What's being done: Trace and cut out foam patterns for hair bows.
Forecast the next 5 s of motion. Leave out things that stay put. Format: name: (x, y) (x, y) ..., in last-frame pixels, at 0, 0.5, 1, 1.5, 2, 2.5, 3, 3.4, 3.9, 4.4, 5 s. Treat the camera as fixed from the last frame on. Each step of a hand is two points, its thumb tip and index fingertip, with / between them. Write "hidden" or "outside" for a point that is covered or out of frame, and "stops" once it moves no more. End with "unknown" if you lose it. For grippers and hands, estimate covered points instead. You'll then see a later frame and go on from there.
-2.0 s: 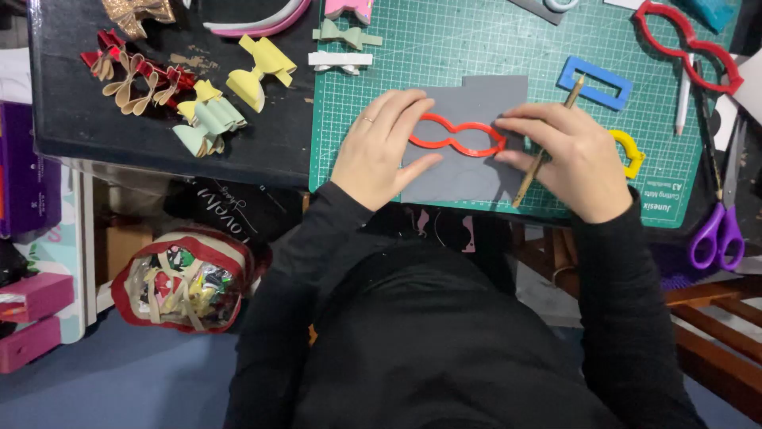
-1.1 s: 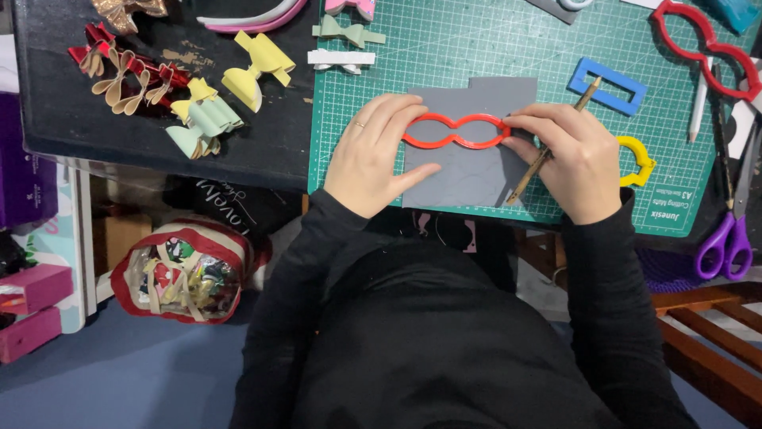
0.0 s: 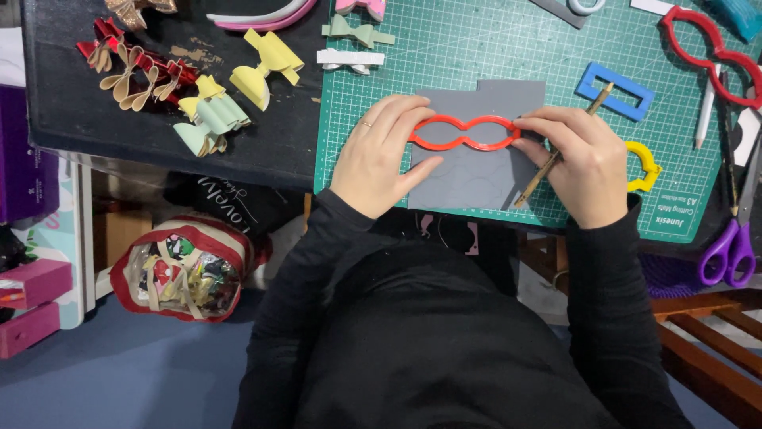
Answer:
brown and gold pencil: (563, 147) (564, 146) (564, 145) (562, 145) (562, 143) (592, 170) (503, 128) (495, 129) (500, 118) (531, 79) (545, 84)
left hand: (436, 161)/(428, 114) (433, 154)/(428, 116) (426, 152)/(428, 116) (431, 151)/(426, 115) (432, 150)/(426, 115) stops
right hand: (515, 143)/(527, 124) (514, 143)/(525, 123) (514, 144)/(527, 125) (513, 144)/(525, 125) (514, 142)/(523, 124) (556, 137)/(539, 120) (443, 126)/(473, 120) (439, 123)/(466, 121) (443, 123)/(469, 118) (476, 112)/(501, 103) (480, 104)/(508, 97)

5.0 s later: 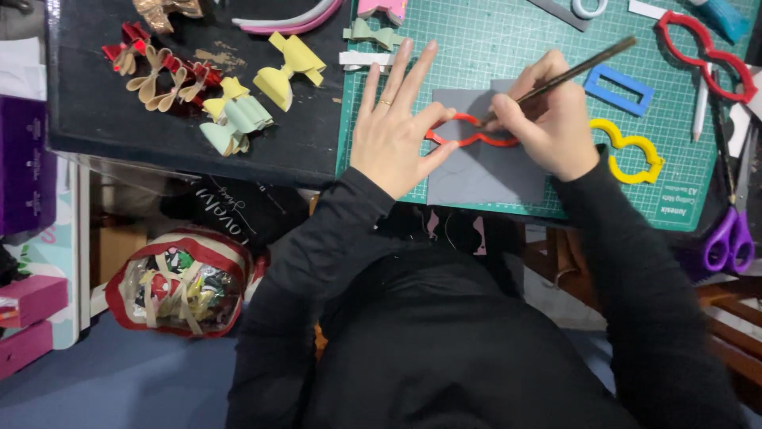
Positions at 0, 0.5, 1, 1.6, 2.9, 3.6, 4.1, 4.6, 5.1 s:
brown and gold pencil: (557, 81) (511, 122) (525, 133) (561, 120) (555, 147) (550, 138) (575, 118) (559, 116) (587, 85)
left hand: (451, 144)/(440, 125) (448, 145)/(436, 128) (450, 144)/(441, 125) (452, 144)/(440, 126) (447, 146)/(440, 124) (489, 142)/(501, 115) (481, 142)/(499, 115) (483, 142)/(498, 114) (489, 142)/(497, 114)
right hand: (495, 101)/(521, 94) (456, 121)/(484, 116) (475, 121)/(501, 121) (502, 117)/(531, 115) (523, 137)/(528, 115) (516, 143)/(520, 111) (527, 119)/(558, 109) (514, 116)/(541, 111) (537, 106)/(567, 90)

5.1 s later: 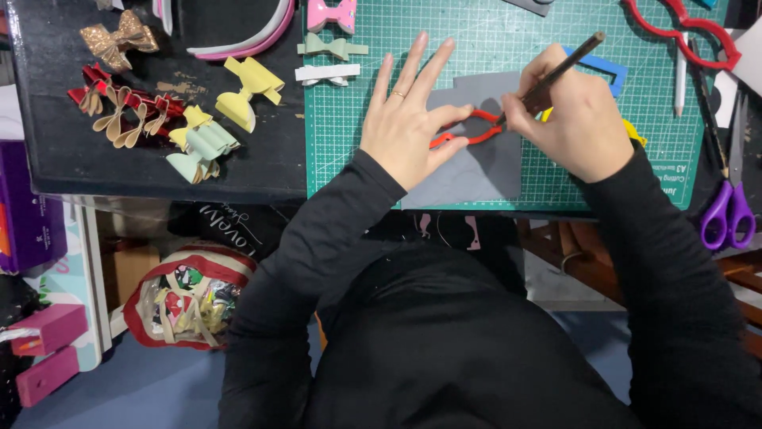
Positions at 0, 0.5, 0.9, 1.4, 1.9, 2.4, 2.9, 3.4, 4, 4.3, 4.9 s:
small orange-red bow template: (457, 133) (444, 133) (450, 110) (445, 107) (445, 110) (446, 112) (446, 111) (446, 110) (448, 107) (441, 108) (441, 110)
brown and gold pencil: (550, 79) (538, 118) (554, 97) (544, 97) (545, 99) (546, 101) (545, 101) (576, 86) (546, 64) (480, 96) (479, 92)
left hand: (462, 146)/(465, 117) (458, 154)/(457, 94) (408, 166)/(387, 92) (422, 133)/(408, 89) (427, 143)/(409, 94) (421, 136)/(409, 96) (418, 134)/(413, 100) (420, 130)/(413, 100) (420, 128)/(413, 98) (426, 123)/(417, 98) (428, 126)/(411, 109)
right hand: (503, 105)/(530, 86) (498, 141)/(499, 113) (514, 116)/(519, 96) (501, 114)/(508, 94) (501, 116)/(508, 96) (502, 116)/(510, 96) (504, 116)/(510, 96) (559, 82)/(534, 64) (494, 84)/(519, 64) (430, 102)/(457, 91) (425, 101)/(451, 91)

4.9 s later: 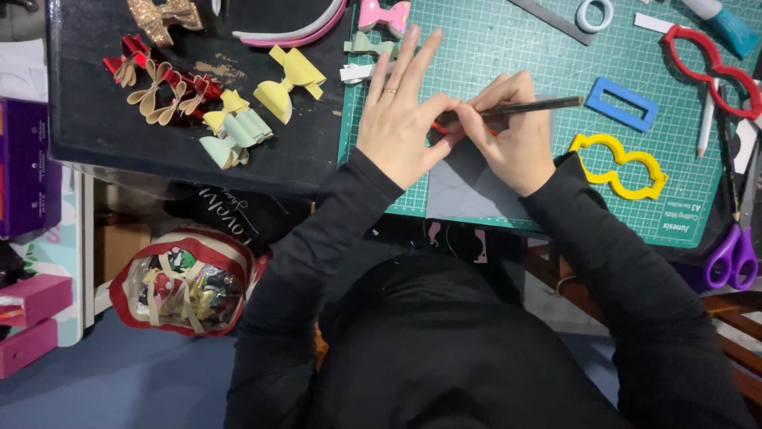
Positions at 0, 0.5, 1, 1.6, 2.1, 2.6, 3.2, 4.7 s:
brown and gold pencil: (517, 108) (530, 78) (556, 65) (557, 92) (580, 85) (517, 115) (550, 142) (635, 108)
left hand: (458, 135)/(445, 116) (451, 133)/(446, 111) (455, 134)/(447, 112) (453, 136)/(452, 109) (451, 136)/(452, 105) (450, 140)/(449, 115) (455, 138)/(446, 119) (489, 135)/(493, 109)
right hand: (461, 110)/(490, 103) (486, 102)/(509, 92) (505, 90)/(527, 80) (502, 88)/(528, 84) (528, 74)/(560, 74) (465, 114)/(494, 106) (499, 125)/(526, 124) (582, 96)/(575, 86)

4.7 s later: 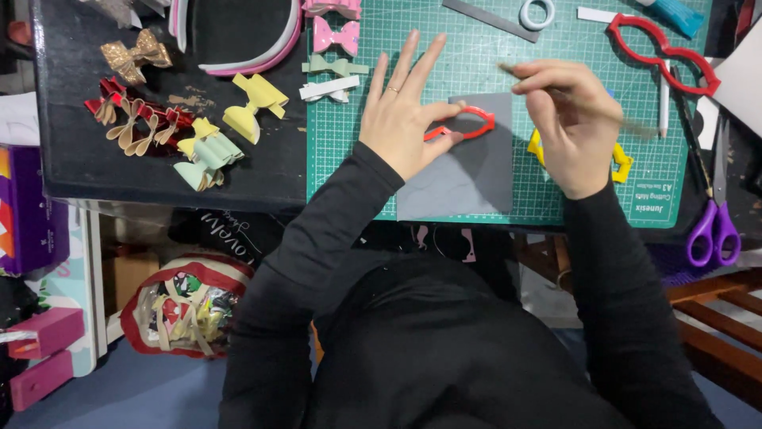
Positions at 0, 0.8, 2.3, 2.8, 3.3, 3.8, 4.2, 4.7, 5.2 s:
small orange-red bow template: (448, 125) (448, 127) (448, 125) (450, 124) (431, 239) (431, 261) (429, 253) (617, 78) (613, 78)
brown and gold pencil: (580, 101) (523, 122) (517, 100) (535, 85) (610, 255) (518, 282) (524, 280) (714, 129) (645, 139)
left hand: (456, 140)/(457, 115) (455, 137)/(461, 111) (455, 137)/(457, 112) (457, 136)/(457, 111) (436, 259)/(441, 226) (426, 269)/(432, 253) (431, 267)/(432, 242) (406, 246)/(407, 221) (432, 247)/(434, 208)
right hand: (529, 95)/(521, 86) (479, 115)/(508, 112) (480, 107)/(504, 99) (495, 104)/(520, 88) (575, 218)/(572, 213) (477, 270)/(473, 252) (485, 267)/(480, 247) (667, 116)/(691, 98) (595, 141)/(610, 116)

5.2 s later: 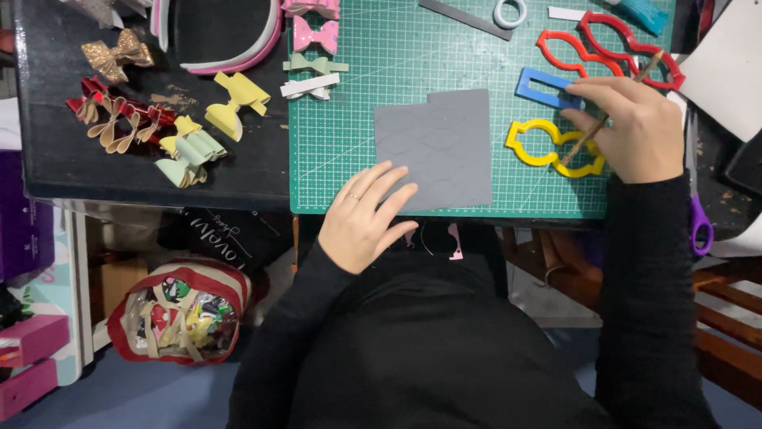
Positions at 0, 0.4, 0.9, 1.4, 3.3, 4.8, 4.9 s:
brown and gold pencil: (612, 110) (580, 155) (583, 175) (652, 163) hidden hidden hidden
blue rectangular template: (551, 91) (539, 100) (552, 122) (605, 108) (558, 148) stops
yellow bow template: (556, 148) (556, 148) (582, 106) (588, 111) stops
left hand: (412, 226)/(411, 185) (403, 219)/(402, 186) (401, 212)/(399, 182) (398, 210)/(397, 176) (398, 147)/(372, 128) (382, 147)/(374, 131) (383, 148)/(375, 131)
right hand: (566, 115)/(578, 90) (565, 114)/(565, 101) (579, 129)/(584, 124) (634, 118)/(636, 113) unknown

